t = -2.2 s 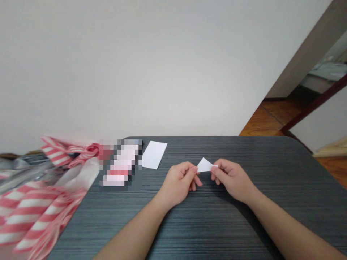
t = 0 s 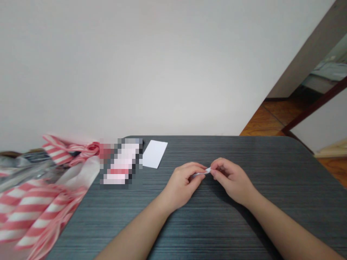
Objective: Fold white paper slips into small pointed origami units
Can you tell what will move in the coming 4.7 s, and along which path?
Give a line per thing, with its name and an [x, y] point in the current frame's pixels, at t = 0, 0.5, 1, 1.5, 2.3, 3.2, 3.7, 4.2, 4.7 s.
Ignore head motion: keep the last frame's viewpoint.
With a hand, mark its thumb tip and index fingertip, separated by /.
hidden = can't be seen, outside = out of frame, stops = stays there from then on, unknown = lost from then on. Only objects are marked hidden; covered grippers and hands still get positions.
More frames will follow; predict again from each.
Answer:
left hand: [205, 176]/[209, 177] [205, 176]/[208, 178] [205, 173]/[206, 178] [203, 172]/[205, 176] [203, 174]/[207, 179] [203, 175]/[206, 180] [202, 173]/[204, 179] [204, 175]/[205, 179] [202, 176]/[204, 172]

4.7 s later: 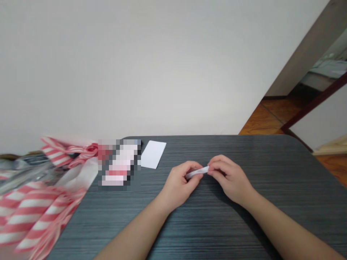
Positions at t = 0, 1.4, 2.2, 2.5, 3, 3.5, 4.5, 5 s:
folded white paper slip: [200, 172] [198, 175] [198, 179] [197, 189] [202, 184] [202, 183] [198, 179] [203, 175]
left hand: [201, 175]/[203, 171] [204, 175]/[206, 178] [206, 174]/[205, 183] [207, 174]/[205, 185] [208, 177]/[207, 190] [207, 175]/[207, 187] [207, 178]/[206, 186] [205, 172]/[203, 180]
right hand: [211, 170]/[208, 174] [207, 172]/[206, 180] [210, 175]/[207, 181] [211, 177]/[205, 182] [210, 173]/[211, 182] [209, 175]/[213, 183] [208, 177]/[211, 187] [213, 173]/[215, 182]

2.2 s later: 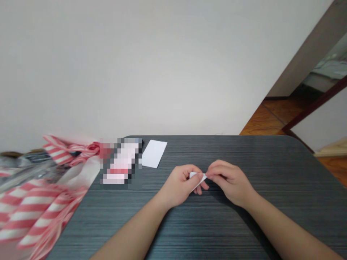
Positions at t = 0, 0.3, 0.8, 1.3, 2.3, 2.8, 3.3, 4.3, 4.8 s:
folded white paper slip: [198, 178] [196, 188] [201, 183] [202, 183] [198, 179] [203, 175] [204, 182] [207, 174] [204, 173]
left hand: [206, 174]/[205, 183] [206, 173]/[205, 184] [207, 176]/[206, 189] [207, 175]/[207, 186] [206, 177]/[205, 185] [205, 172]/[203, 179] [200, 172]/[207, 169] [204, 179]/[204, 184] [207, 176]/[209, 175]
right hand: [210, 174]/[207, 180] [211, 177]/[204, 182] [210, 172]/[210, 182] [209, 175]/[213, 183] [208, 177]/[211, 186] [212, 173]/[215, 181] [209, 173]/[213, 181] [216, 171]/[212, 171] [209, 171]/[209, 173]

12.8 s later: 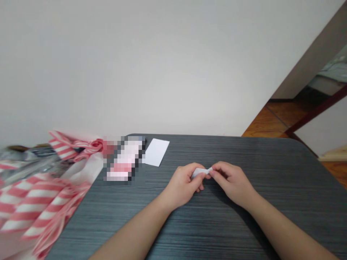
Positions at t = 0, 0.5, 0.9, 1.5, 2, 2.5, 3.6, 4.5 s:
left hand: [206, 174]/[209, 177] [208, 177]/[209, 176] [209, 175]/[208, 182] [209, 174]/[209, 184] [208, 174]/[207, 182] [207, 174]/[206, 182] [207, 174]/[206, 182] [208, 176]/[208, 185]
right hand: [211, 172]/[211, 177] [211, 173]/[211, 182] [211, 174]/[212, 182] [210, 174]/[212, 183] [210, 175]/[207, 177] [212, 175]/[207, 181] [211, 174]/[209, 183] [210, 177]/[212, 187]

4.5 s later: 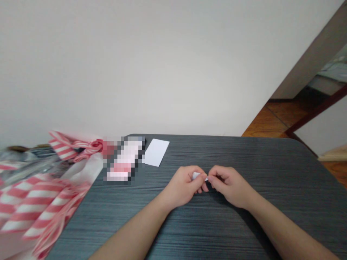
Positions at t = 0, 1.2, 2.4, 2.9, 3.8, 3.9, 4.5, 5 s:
folded white paper slip: [199, 176] [204, 173] [206, 176] [208, 177] [209, 176] [209, 176] [209, 173] [210, 172]
left hand: [208, 176]/[207, 185] [204, 170]/[204, 178] [206, 174]/[207, 174] [207, 175]/[206, 169] [210, 176]/[209, 174] stops
right hand: [209, 178]/[212, 187] [213, 174]/[216, 182] [211, 177]/[208, 176] [209, 179]/[210, 177] [210, 175]/[209, 174] [210, 177]/[208, 174] [211, 178]/[207, 173] [212, 176]/[208, 171]

